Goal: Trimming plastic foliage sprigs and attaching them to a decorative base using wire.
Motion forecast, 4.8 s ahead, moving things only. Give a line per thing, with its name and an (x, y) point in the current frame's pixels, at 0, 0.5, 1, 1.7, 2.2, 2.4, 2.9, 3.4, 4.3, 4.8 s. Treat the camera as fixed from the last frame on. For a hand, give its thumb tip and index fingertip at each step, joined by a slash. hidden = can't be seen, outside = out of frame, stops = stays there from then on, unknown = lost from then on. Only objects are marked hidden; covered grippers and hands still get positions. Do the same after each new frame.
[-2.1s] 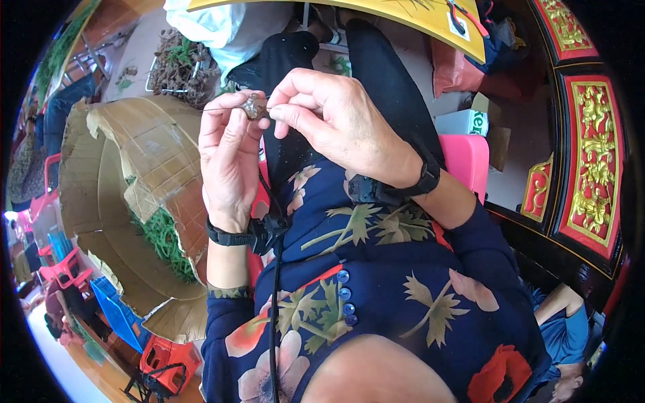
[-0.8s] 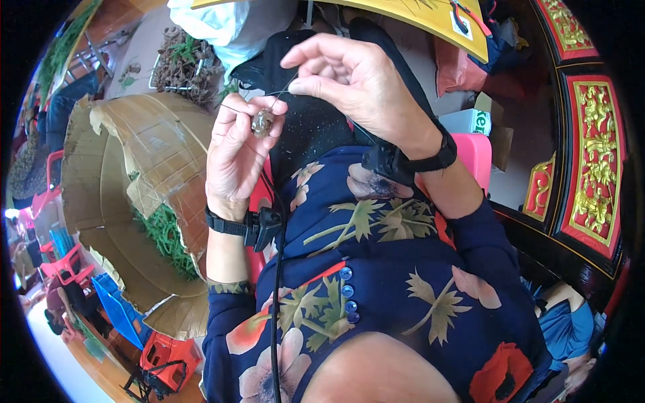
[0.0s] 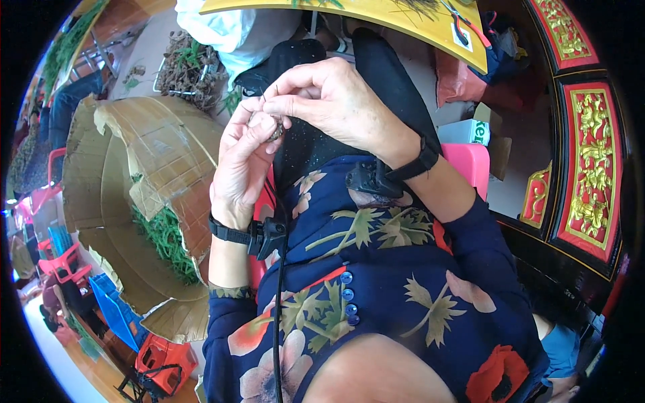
small brown pine cone with wire: (275, 128) (269, 124) (267, 120) (280, 125) (273, 122) (266, 121) (275, 135) (268, 121) (359, 56) (354, 75)
left hand: (264, 118)/(268, 107) (259, 113)/(276, 118) (265, 118)/(277, 125) (275, 121)/(287, 126) (283, 121)/(272, 113) (280, 119)/(275, 114) (273, 124)/(285, 121) (281, 120)/(272, 111) outside outside
right hand: (270, 106)/(267, 106) (274, 95)/(270, 97) (281, 112)/(275, 105) (291, 117)/(286, 111) (297, 109)/(293, 103) (302, 94)/(290, 85) (295, 113)/(285, 111) (289, 99)/(290, 99) (381, 47)/(370, 46) (372, 63)/(363, 64)

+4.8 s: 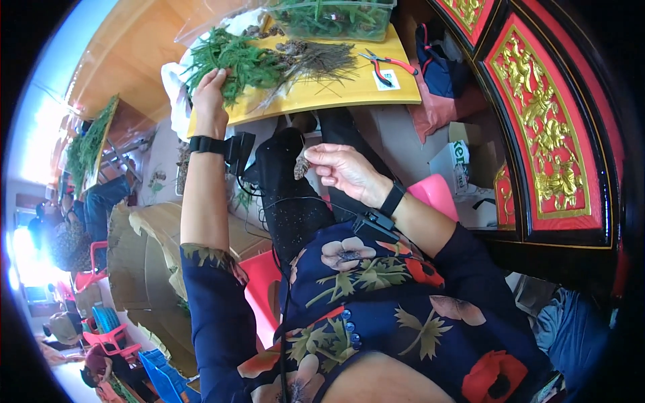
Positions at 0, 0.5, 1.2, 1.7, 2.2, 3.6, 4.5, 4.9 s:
small brown pine cone with wire: (301, 166) (304, 167) (245, 199) (241, 192) (245, 190) (256, 199) (254, 205) (252, 206)
green plastic foliage sprig: (232, 79) (212, 118) (227, 187) (225, 184) (231, 193) (240, 190) (233, 192) (233, 193)
left hand: (220, 70)/(222, 66) (197, 131)/(200, 122) (209, 196)/(217, 183) (212, 200)/(220, 182) (216, 198)/(201, 185) (218, 199)/(222, 188) (228, 199)/(224, 188) (217, 196)/(218, 185)
right hand: (310, 152)/(306, 154) (310, 153)/(306, 155) (241, 182)/(240, 182) (243, 173)/(239, 174) (248, 173)/(243, 177) (253, 178)/(252, 181) (245, 191)/(249, 185) (245, 191)/(248, 185)

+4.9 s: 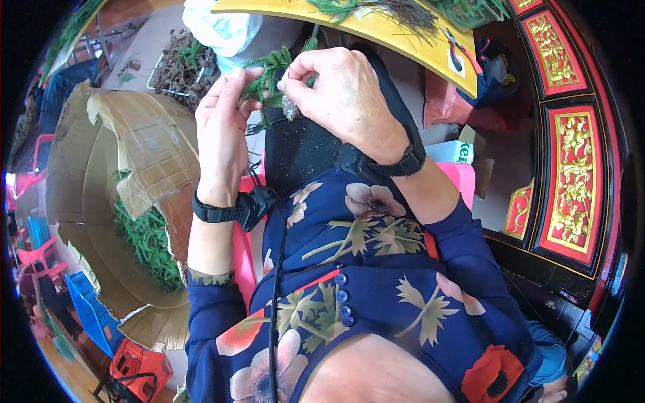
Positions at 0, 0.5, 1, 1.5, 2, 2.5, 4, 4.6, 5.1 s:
small brown pine cone with wire: (289, 107) (282, 100) (282, 84) hidden hidden hidden (287, 128) (276, 131) (279, 122)
green plastic foliage sprig: (270, 81) (272, 77) (269, 76) (281, 64) (283, 84) (287, 104) (299, 146) (294, 148) (300, 124)
left hand: (247, 75)/(252, 64) (252, 85)/(256, 73) (247, 83)/(251, 74) (249, 84)/(252, 79) (280, 87)/(274, 82) (275, 85)/(272, 78) (294, 106)/(298, 106) (281, 98)/(290, 100) (281, 97)/(279, 99)
right hand: (291, 84)/(295, 81) (282, 88)/(286, 78) (286, 92)/(284, 74) (288, 98)/(292, 87) (298, 98)/(306, 76) (297, 78)/(293, 59) (300, 91)/(295, 79) (303, 86)/(282, 76) (307, 82)/(310, 73)

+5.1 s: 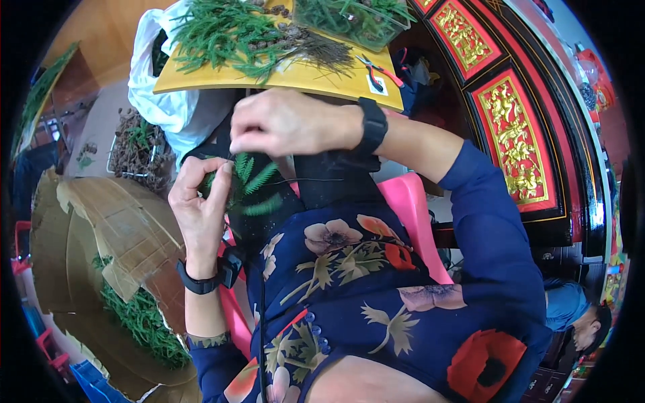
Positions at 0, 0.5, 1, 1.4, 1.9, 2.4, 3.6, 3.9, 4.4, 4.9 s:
small brown pine cone with wire: (229, 190) (231, 183) (216, 195) (208, 198) (197, 202) (185, 207) (186, 195) (183, 195) (187, 196) (198, 191)
green plastic foliage sprig: (248, 187) (248, 184) (239, 199) (221, 230) (202, 234) (207, 212) (210, 193) (206, 191) (205, 191) (219, 193)
red and black needle-nose pliers: (375, 71) (377, 70) (365, 68) (248, 146) (226, 142) (218, 134) (215, 121) (214, 153) (210, 156) (216, 149)
left hand: (226, 168)/(225, 169) (222, 161)/(225, 158) (202, 167)/(211, 170) (185, 178)/(203, 190) (159, 179)/(183, 203) (168, 167)/(185, 179) (179, 170)/(180, 161) (173, 173)/(172, 164) (175, 175)/(171, 165) (182, 176)/(183, 164)
right hand: (244, 149)/(246, 140) (368, 82)/(380, 81) (356, 76)/(367, 75) (266, 149)/(246, 129) (250, 142)/(218, 126) (240, 144)/(228, 127) (235, 136)/(241, 117) (238, 163)/(239, 142) (228, 172)/(236, 153) (240, 151)/(241, 134)

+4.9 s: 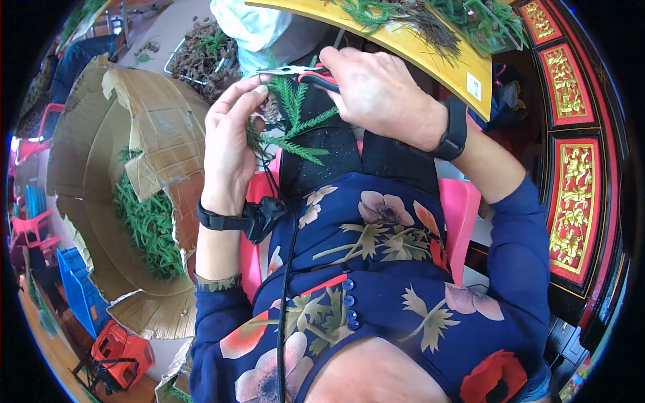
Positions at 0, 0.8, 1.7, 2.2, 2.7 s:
red and black needle-nose pliers: (306, 74) (320, 66) (321, 85) (313, 83) (306, 82)
left hand: (258, 87)/(263, 76) (272, 94)/(269, 75) (280, 100)/(279, 82) (276, 96)/(270, 79) (273, 101)/(266, 81)
right hand: (330, 85)/(337, 70) (355, 79)/(352, 65) (356, 117)/(342, 105) (336, 105)/(338, 96) (322, 107)/(329, 91)

